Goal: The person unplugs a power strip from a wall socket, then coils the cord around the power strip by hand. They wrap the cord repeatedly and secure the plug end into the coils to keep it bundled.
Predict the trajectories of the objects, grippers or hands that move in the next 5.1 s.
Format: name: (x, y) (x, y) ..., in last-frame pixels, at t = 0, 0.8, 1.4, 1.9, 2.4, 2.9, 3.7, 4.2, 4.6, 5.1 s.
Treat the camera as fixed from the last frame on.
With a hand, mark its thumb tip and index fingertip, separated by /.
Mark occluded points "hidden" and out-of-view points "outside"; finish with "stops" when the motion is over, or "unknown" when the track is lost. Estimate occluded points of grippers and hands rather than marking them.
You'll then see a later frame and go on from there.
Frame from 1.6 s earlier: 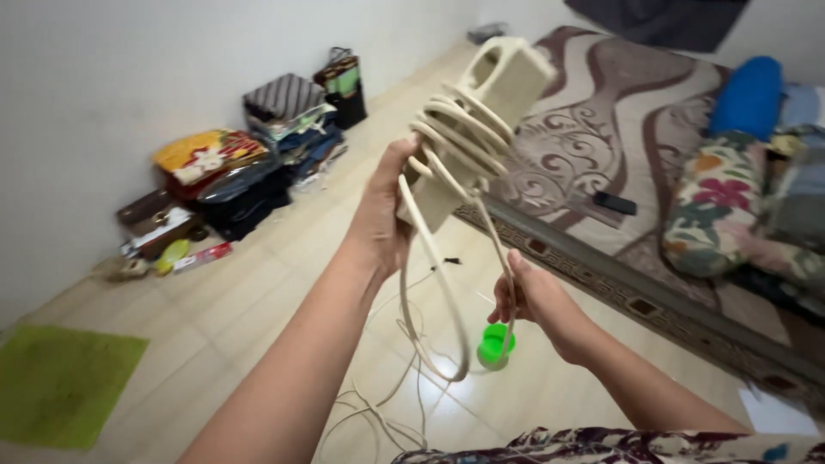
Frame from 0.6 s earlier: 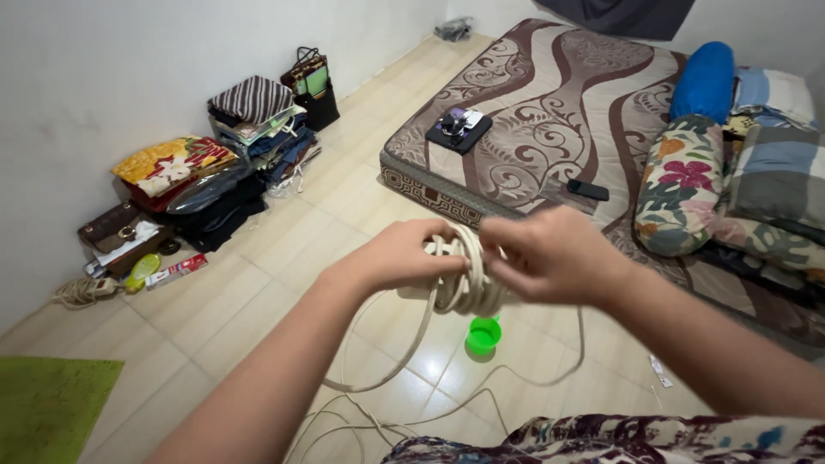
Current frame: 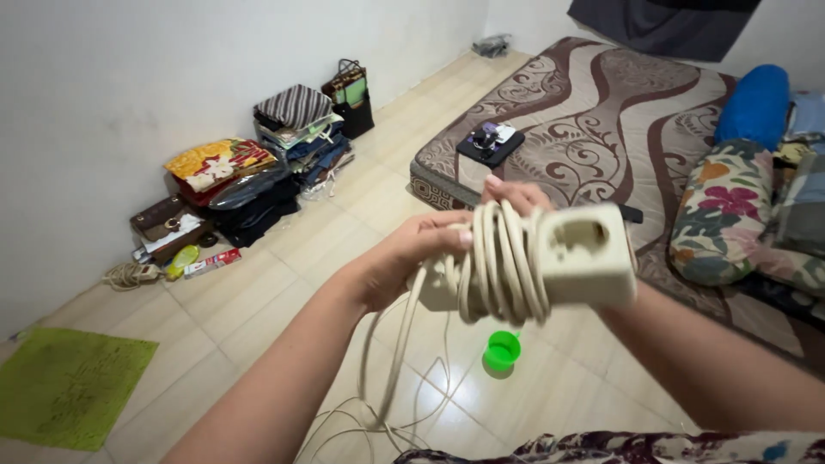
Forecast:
cream power strip with long cord: (518, 262) (357, 182) (451, 284) (493, 251) (442, 187) (419, 258) (437, 256) (239, 197) (310, 318) (361, 249)
left hand: (471, 244)/(498, 235) (333, 184)/(335, 184) (434, 287)/(447, 250) (448, 244)/(471, 226) (400, 196)/(389, 188) (410, 264)/(408, 216) (389, 243)/(393, 182) (182, 218)/(194, 202) (298, 314)/(289, 274) (297, 256)/(277, 231)
right hand: (480, 198)/(481, 221) (446, 287)/(456, 289) (444, 224)/(472, 232) (451, 200)/(463, 229) (459, 245)/(465, 286) (436, 250)/(462, 271) (404, 171)/(406, 198) (370, 312)/(392, 321) (292, 316)/(304, 282) (342, 232)/(358, 254)

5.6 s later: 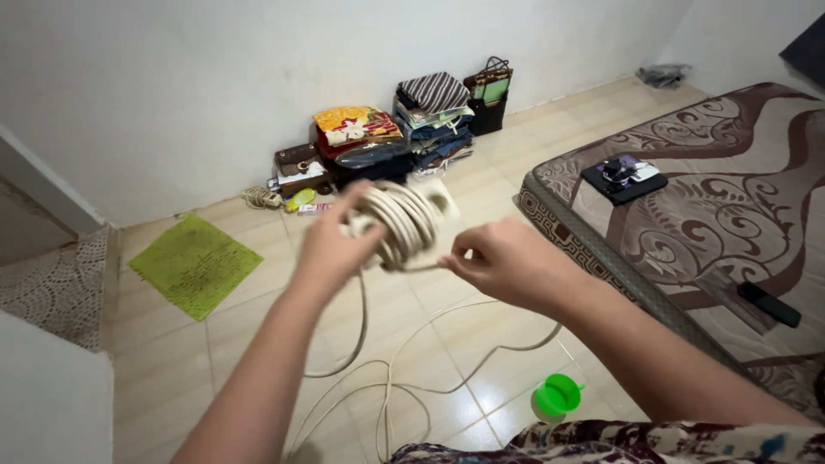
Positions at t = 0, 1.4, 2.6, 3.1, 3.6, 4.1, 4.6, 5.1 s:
cream power strip with long cord: (402, 222) (487, 222) (602, 316) (551, 236) (601, 371) (621, 227) (558, 269) (617, 276)
left hand: (383, 219)/(367, 180) (482, 219)/(497, 157) (562, 274)/(580, 197) (531, 228)/(542, 173) (566, 340)/(626, 315) (552, 203)/(595, 198) (548, 273)/(575, 227) (573, 220)/(625, 206)
right hand: (446, 262)/(458, 260) (494, 258)/(502, 266) (607, 271)/(595, 274) (632, 370)/(654, 399) (595, 280)/(632, 310) (622, 313)/(625, 333) (579, 278)/(615, 328) (633, 263)/(620, 268)

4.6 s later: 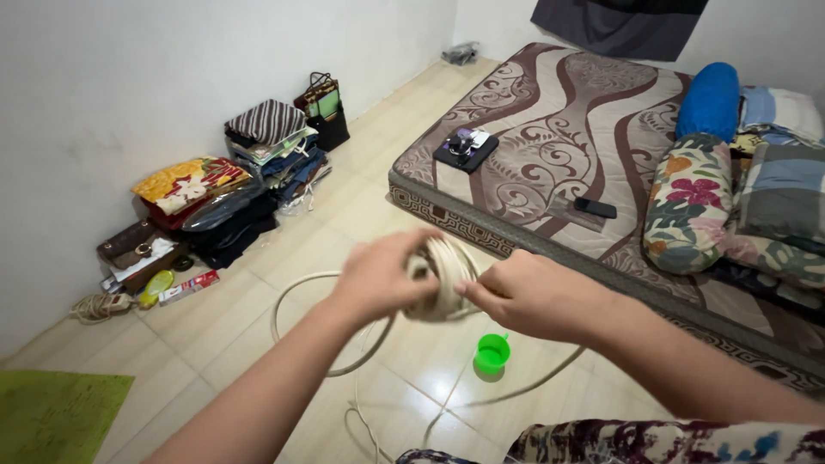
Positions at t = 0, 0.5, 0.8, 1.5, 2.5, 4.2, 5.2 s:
cream power strip with long cord: (441, 277) (487, 266) (417, 175) (457, 327) (274, 57) (153, 11) (487, 190)
left hand: (435, 284)/(439, 234) (439, 239)/(471, 209) (356, 182)/(388, 179) (424, 281)/(450, 266) (198, 67)/(283, 55) outside (446, 174)/(459, 173)
right hand: (460, 279)/(501, 307) (492, 248)/(485, 256) (514, 315)/(514, 347) (419, 234)/(429, 234) (463, 288)/(469, 308) (555, 388)/(557, 376) (533, 325)/(559, 344)

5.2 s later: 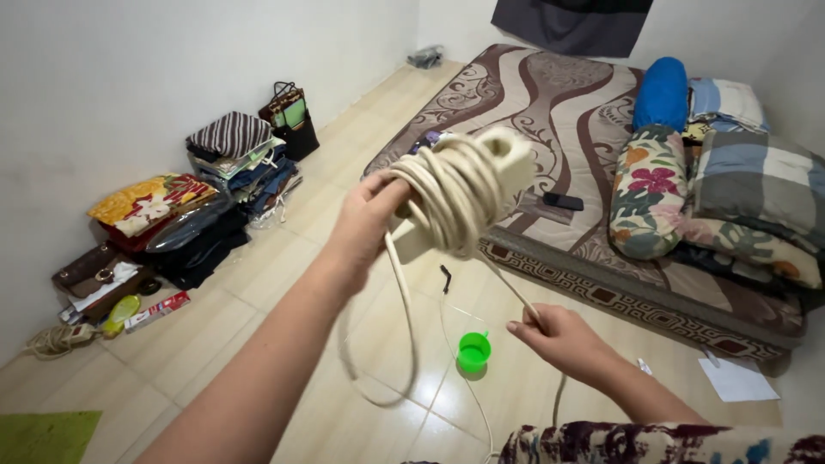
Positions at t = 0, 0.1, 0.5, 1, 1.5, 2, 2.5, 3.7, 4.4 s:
cream power strip with long cord: (451, 193) (439, 228) (468, 344) (495, 261) (424, 254) (466, 320) (431, 184) (469, 231) (389, 259)
left hand: (406, 182)/(421, 179) (420, 212)/(406, 185) (456, 338)/(458, 293) (445, 252)/(460, 204) (409, 253)/(388, 201) (423, 290)/(450, 265) (355, 201)/(395, 185) (411, 214)/(406, 190) (375, 256)/(350, 229)
right hand: (509, 324)/(535, 340) (504, 323)/(543, 339) (467, 294)/(491, 308) (490, 274)/(497, 295) (455, 261)/(471, 286) (412, 232)/(442, 247) (438, 247)/(442, 276) (459, 198)/(457, 211) (437, 283)/(429, 263)

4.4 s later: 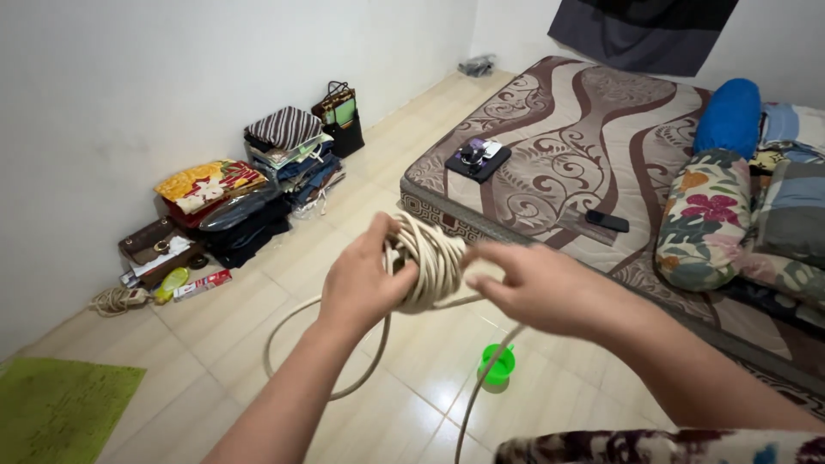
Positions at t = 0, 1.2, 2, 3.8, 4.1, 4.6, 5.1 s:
cream power strip with long cord: (425, 262) (421, 299) (471, 348) (383, 122) (569, 190) (448, 168) (463, 332)
left hand: (412, 257)/(391, 228) (408, 278)/(409, 241) (459, 331)/(500, 276) (301, 106)/(327, 112) (477, 148)/(474, 130) (393, 149)/(383, 133) (443, 313)/(455, 276)
right hand: (470, 292)/(465, 270) (457, 255)/(447, 227) (457, 271)/(464, 277) unknown

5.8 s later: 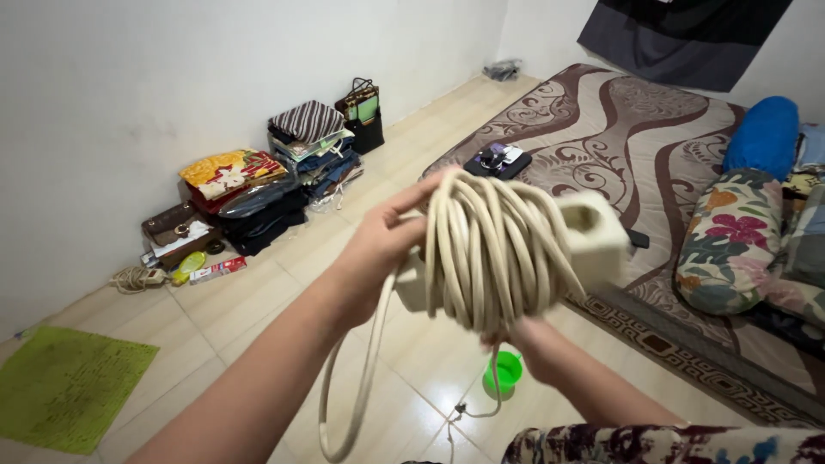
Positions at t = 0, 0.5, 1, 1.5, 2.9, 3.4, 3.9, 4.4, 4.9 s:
cream power strip with long cord: (503, 250) (396, 239) (467, 338) (503, 179) (488, 311) (397, 263) (388, 253) (438, 288) (469, 299)
left hand: (442, 227)/(455, 181) (382, 234)/(355, 176) (442, 310)/(477, 253) (410, 161)/(447, 139) (445, 277)/(461, 207) (346, 250)/(377, 241) (351, 266)/(382, 257) (401, 294)/(382, 261) (469, 325)/(416, 276)
right hand: (486, 291)/(478, 313) (478, 288)/(477, 345) (496, 162)/(494, 201) (517, 184)/(508, 177) (498, 212)/(509, 234) (538, 284)/(521, 259) (524, 305)/(490, 289) (527, 218)/(516, 267) (480, 268)/(496, 277)

